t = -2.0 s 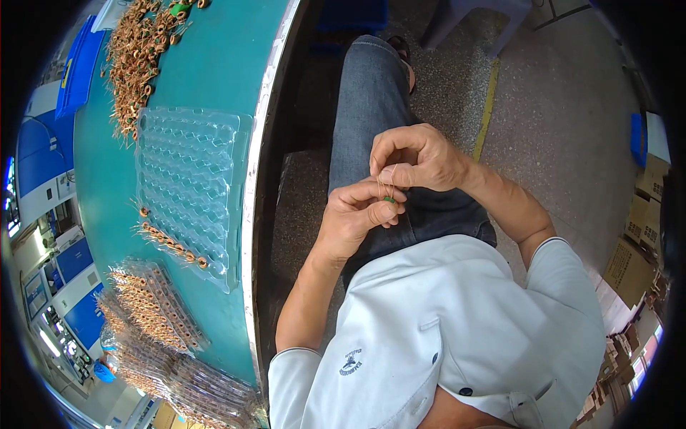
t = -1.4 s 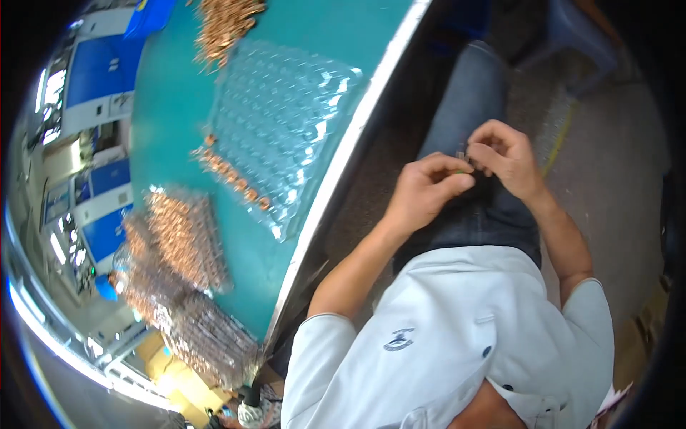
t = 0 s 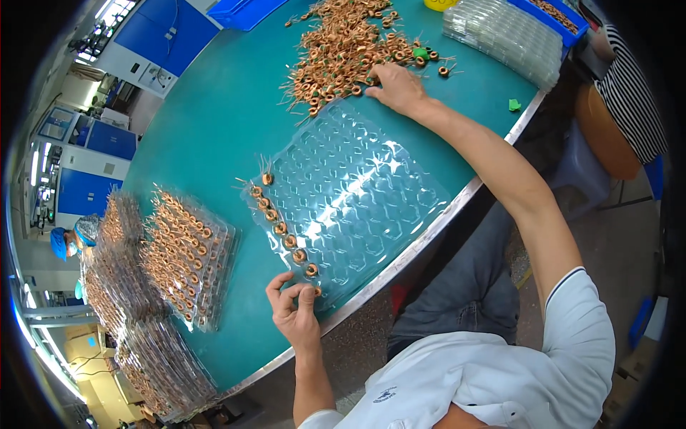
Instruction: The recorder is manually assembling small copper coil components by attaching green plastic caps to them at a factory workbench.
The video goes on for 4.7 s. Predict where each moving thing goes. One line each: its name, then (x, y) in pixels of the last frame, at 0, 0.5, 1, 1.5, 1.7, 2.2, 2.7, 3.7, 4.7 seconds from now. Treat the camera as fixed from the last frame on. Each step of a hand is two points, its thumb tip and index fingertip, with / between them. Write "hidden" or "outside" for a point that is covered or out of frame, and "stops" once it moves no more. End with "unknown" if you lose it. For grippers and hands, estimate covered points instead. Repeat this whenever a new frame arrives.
copper coil with green core: (374, 82) (398, 100) (488, 206) (513, 285) (523, 283) (550, 264) (552, 274) (539, 284) (528, 294)
left hand: (311, 286)/(310, 289) (299, 286)/(299, 285) (300, 299)/(282, 291) (490, 283)/(495, 276) (497, 274)/(504, 270) (522, 263)/(527, 260) (520, 271)/(533, 252) (516, 279)/(520, 277) (515, 302)/(513, 291)
right hand: (368, 92)/(374, 77) (401, 99)/(400, 94) (480, 201)/(471, 188) (497, 285)/(499, 274) (506, 284)/(506, 277) (537, 269)/(535, 264) (536, 278)/(535, 271) (518, 293)/(524, 279) (521, 284)/(517, 276)

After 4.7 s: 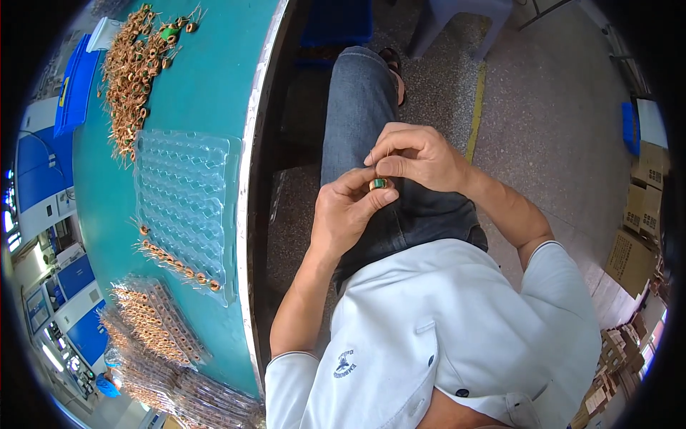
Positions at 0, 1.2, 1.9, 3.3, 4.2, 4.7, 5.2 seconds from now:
copper coil with green core: (381, 184) (367, 175) hidden (142, 215) stops
copper coil with green core: hidden hidden hidden (300, 129) (387, 145) (389, 142) (384, 148)
left hand: (394, 192)/(389, 177) (380, 175)/(375, 165) (201, 241)/(186, 232) (286, 155)/(278, 142) (359, 155)/(358, 136) (352, 156)/(349, 125) (354, 155)/(353, 134)
right hand: (379, 168)/(373, 159) (375, 169)/(373, 164) (235, 118)/(226, 110) (303, 132)/(294, 125) (388, 148)/(380, 139) (392, 147)/(384, 137) (387, 150)/(378, 141)

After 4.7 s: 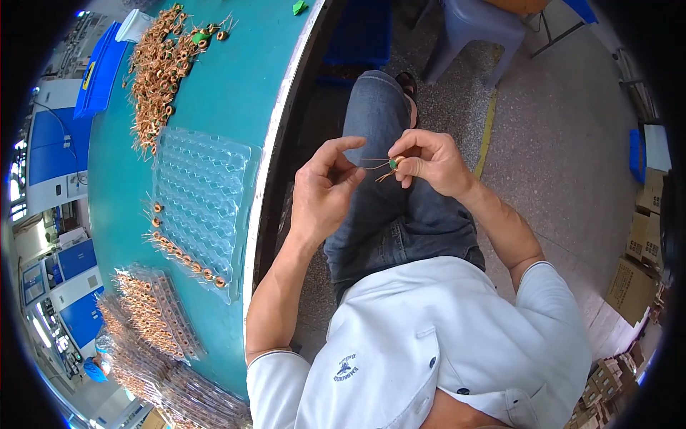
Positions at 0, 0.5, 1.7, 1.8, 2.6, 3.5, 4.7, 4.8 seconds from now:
copper coil with green core: (396, 163) (391, 168) (390, 169) (388, 171) (377, 194) (365, 196) (139, 211) (142, 207)
left hand: (361, 173)/(361, 145) (363, 173)/(364, 154) (392, 180)/(379, 158) (396, 184)/(389, 164) (387, 202)/(385, 191) (375, 199)/(371, 192) (134, 208)/(137, 208) (138, 202)/(140, 203)
right hand: (398, 168)/(391, 158) (394, 170)/(386, 162) (389, 178)/(391, 162) (388, 179)/(390, 163) (379, 174)/(379, 174) (370, 191)/(370, 185) (219, 40)/(226, 25) (225, 35)/(231, 24)

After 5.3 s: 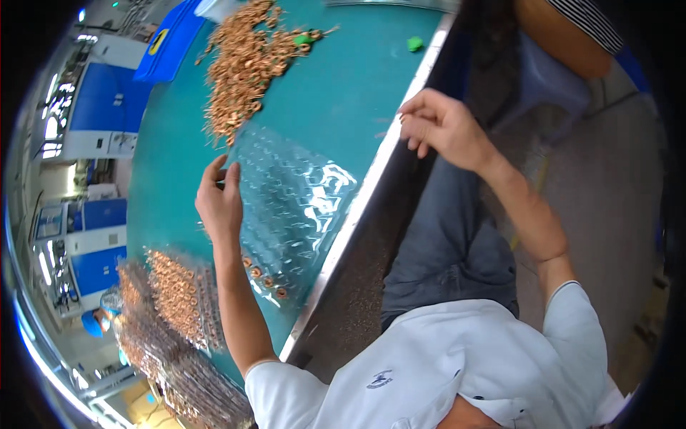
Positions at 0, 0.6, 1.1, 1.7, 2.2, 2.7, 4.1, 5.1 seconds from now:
copper coil with green core: (403, 117) (460, 213) (480, 207) (475, 218) (475, 222) (470, 225) (456, 247) (446, 232)
left hand: (237, 166)/(223, 157) (443, 214)/(444, 205) (456, 227)/(457, 206) (453, 223)/(454, 203) (455, 229)/(458, 217) (456, 217)/(452, 214) (461, 252)/(457, 246) (457, 233)/(450, 231)
right hand: (405, 121)/(400, 114) (455, 213)/(449, 203) (479, 207)/(470, 196) (477, 217)/(468, 209) (472, 228)/(468, 210) (462, 233)/(466, 217) (458, 233)/(454, 230) (456, 226)/(460, 226)

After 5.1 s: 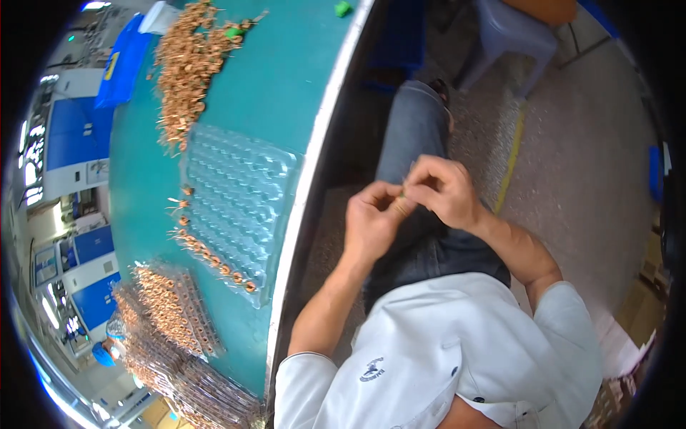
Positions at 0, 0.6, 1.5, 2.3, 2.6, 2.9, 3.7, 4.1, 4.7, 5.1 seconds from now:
copper coil with green core: (402, 197) (229, 243) (183, 175) (190, 174) stops
copper coil with green core: hidden hidden (259, 45) (379, 177) (406, 188) (421, 178) (428, 180) (428, 182) (442, 175) (429, 185)
left hand: (414, 197)/(408, 196) (226, 244)/(221, 245) (178, 174)/(180, 177) (358, 174)/(355, 170) (393, 203)/(389, 197) (401, 199)/(398, 188) (406, 194)/(417, 195) (406, 193)/(414, 195) (414, 193)/(405, 176) (421, 194)/(417, 185)
right hand: (410, 189)/(414, 188) (236, 74)/(226, 62) (259, 53)/(247, 40) (380, 189)/(370, 170) (406, 201)/(401, 183) (417, 186)/(418, 171) (425, 195)/(427, 175) (423, 196)/(429, 177) (435, 187)/(441, 172) (434, 177)/(431, 186)

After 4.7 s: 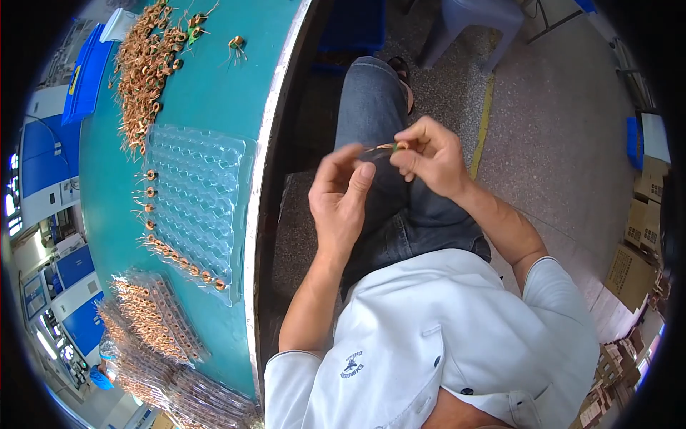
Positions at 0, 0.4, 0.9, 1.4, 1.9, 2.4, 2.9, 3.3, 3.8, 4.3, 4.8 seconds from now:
copper coil with green core: (401, 146) (389, 157) (391, 165) (392, 169) (392, 165) (384, 175) (385, 176) (379, 175) (377, 179) (377, 186) (225, 232)
left hand: (371, 166)/(361, 150) (380, 168)/(376, 159) (379, 170)/(378, 162) (374, 166)/(373, 165) (392, 170)/(390, 154) (386, 181)/(381, 164) (382, 180)/(382, 166) (379, 179)/(376, 168) (381, 183)/(382, 176) (383, 184)/(380, 182) (220, 230)/(216, 231)
right hand: (394, 159)/(400, 143) (392, 149)/(391, 159) (388, 179)/(388, 162) (388, 180)/(395, 165) (385, 174)/(391, 156) (391, 168)/(384, 169) (390, 171)/(381, 173) (387, 168)/(380, 172) (374, 165)/(372, 162) (388, 137)/(389, 140) (245, 36)/(221, 31)

